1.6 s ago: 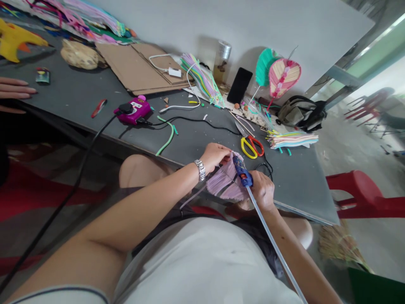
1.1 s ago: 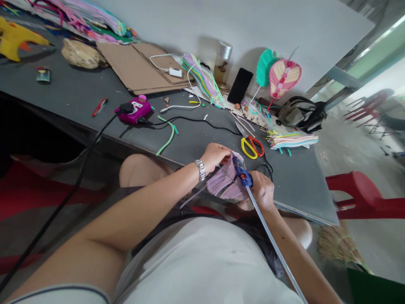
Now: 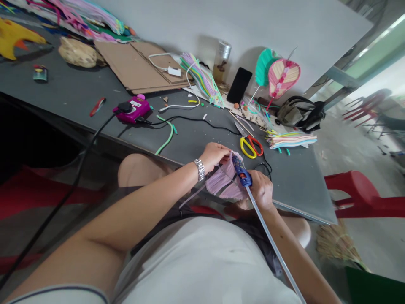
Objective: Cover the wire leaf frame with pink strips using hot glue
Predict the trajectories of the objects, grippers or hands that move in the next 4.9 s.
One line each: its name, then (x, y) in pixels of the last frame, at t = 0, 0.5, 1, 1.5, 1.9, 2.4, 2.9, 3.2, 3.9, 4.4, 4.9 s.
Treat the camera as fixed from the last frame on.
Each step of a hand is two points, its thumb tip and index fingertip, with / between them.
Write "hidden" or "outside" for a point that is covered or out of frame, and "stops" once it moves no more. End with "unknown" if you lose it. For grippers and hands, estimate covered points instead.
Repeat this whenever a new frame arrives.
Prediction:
blue hot glue gun: (242, 173) (242, 173) (246, 170) (251, 165) (255, 164) (261, 162) (280, 163) (281, 167) (288, 170) stops
right hand: (246, 178)/(245, 176) (246, 179)/(245, 178) (247, 177)/(249, 180) (245, 173)/(248, 176) (246, 173)/(249, 176) (253, 171)/(255, 175) (275, 166)/(278, 175) (285, 170)/(285, 174) (237, 158)/(234, 155) (238, 160)/(232, 156) (237, 162)/(232, 161)

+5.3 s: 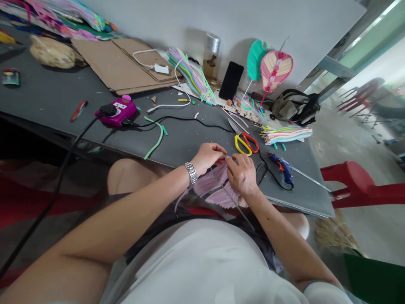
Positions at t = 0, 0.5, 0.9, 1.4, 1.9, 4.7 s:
pink strip-covered wire leaf frame: (218, 186) (220, 183) (220, 186) (221, 186) (225, 180) (230, 167)
left hand: (227, 157)/(226, 154) (227, 159)/(226, 155) (228, 161)/(226, 156) (229, 161)/(228, 156) (229, 162)/(229, 164) (237, 148)/(231, 150)
right hand: (228, 164)/(224, 163) (230, 156)/(231, 159) (232, 161)/(232, 162) (235, 162)/(234, 163) (238, 156)/(237, 158) unknown

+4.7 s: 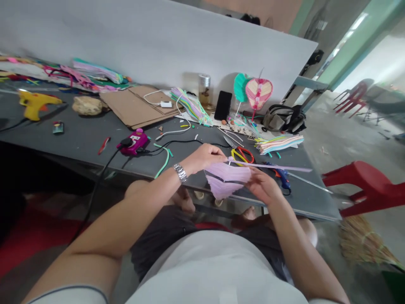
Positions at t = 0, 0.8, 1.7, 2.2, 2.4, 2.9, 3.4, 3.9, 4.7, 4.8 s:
pink strip-covered wire leaf frame: (225, 178) (219, 183) (219, 184) (219, 182) (217, 184) (218, 182) (228, 169) (218, 159) (222, 163) (222, 165)
left hand: (229, 161)/(225, 163) (220, 166)/(218, 166) (220, 168)/(220, 169) (220, 167)/(220, 168) (220, 168)/(221, 167) (224, 167)/(219, 166) (223, 157)/(218, 157) (212, 155)/(201, 152) (210, 161)/(209, 159) (210, 163)/(209, 161)

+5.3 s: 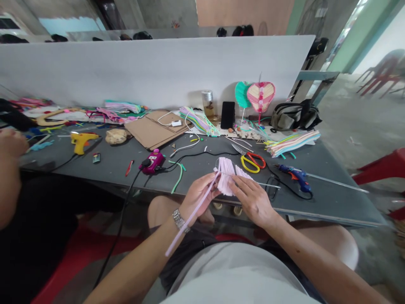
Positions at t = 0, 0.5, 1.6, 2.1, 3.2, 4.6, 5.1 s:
pink strip-covered wire leaf frame: (230, 177) (229, 179) (223, 176) (222, 177) (222, 177) (230, 178) (230, 179)
blue hot glue gun: (296, 175) (296, 175) (295, 174) (297, 172) (279, 186) (234, 198) (235, 199)
left hand: (216, 175)/(219, 174) (222, 184)/(220, 178) (211, 175)/(209, 177) (211, 176)/(209, 178) (212, 178)/(211, 177) (221, 182)/(216, 183) (223, 183)/(217, 187)
right hand: (238, 194)/(228, 184) (237, 198)/(226, 187) (300, 186)/(304, 186) (293, 176)/(303, 181) (264, 197)/(263, 191) (235, 208)/(236, 203) (236, 211)/(237, 205)

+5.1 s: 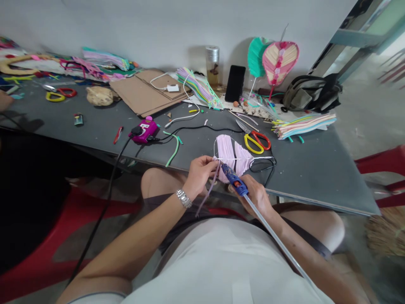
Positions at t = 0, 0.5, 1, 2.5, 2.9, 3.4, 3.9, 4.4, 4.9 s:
blue hot glue gun: (234, 179) (234, 180) (234, 179) (236, 179) (237, 179) (237, 180) (237, 179) (271, 167) (323, 171)
right hand: (234, 190)/(236, 185) (235, 189)/(236, 184) (235, 190)/(237, 186) (235, 187)/(240, 189) (235, 187)/(242, 190) (235, 188)/(242, 190) (236, 187)/(243, 190) (264, 174)/(265, 178) (323, 167)/(320, 171)

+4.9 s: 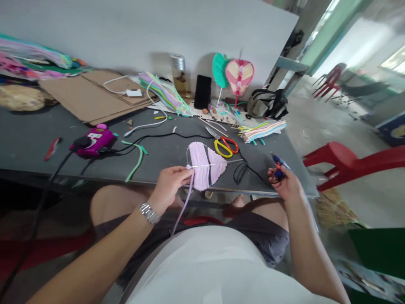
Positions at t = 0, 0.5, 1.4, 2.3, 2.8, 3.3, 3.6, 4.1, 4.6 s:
pink strip-covered wire leaf frame: (205, 165) (206, 165) (198, 162) (197, 164) (202, 164) (201, 167) (201, 167) (198, 163) (212, 158)
left hand: (199, 170)/(192, 173) (199, 169)/(192, 172) (184, 167)/(177, 170) (188, 169)/(185, 169) (193, 169)/(189, 169) (193, 171)/(190, 171) (194, 170)/(190, 171) (180, 150)/(187, 164) (203, 146)/(208, 145)
right hand: (279, 164)/(277, 168) (247, 169)/(245, 163) (208, 161)/(213, 158) (204, 167)/(200, 165) (200, 168)/(193, 168) (202, 171)/(194, 170) (198, 172)/(193, 172) (187, 184)/(191, 166) (218, 153)/(212, 149)

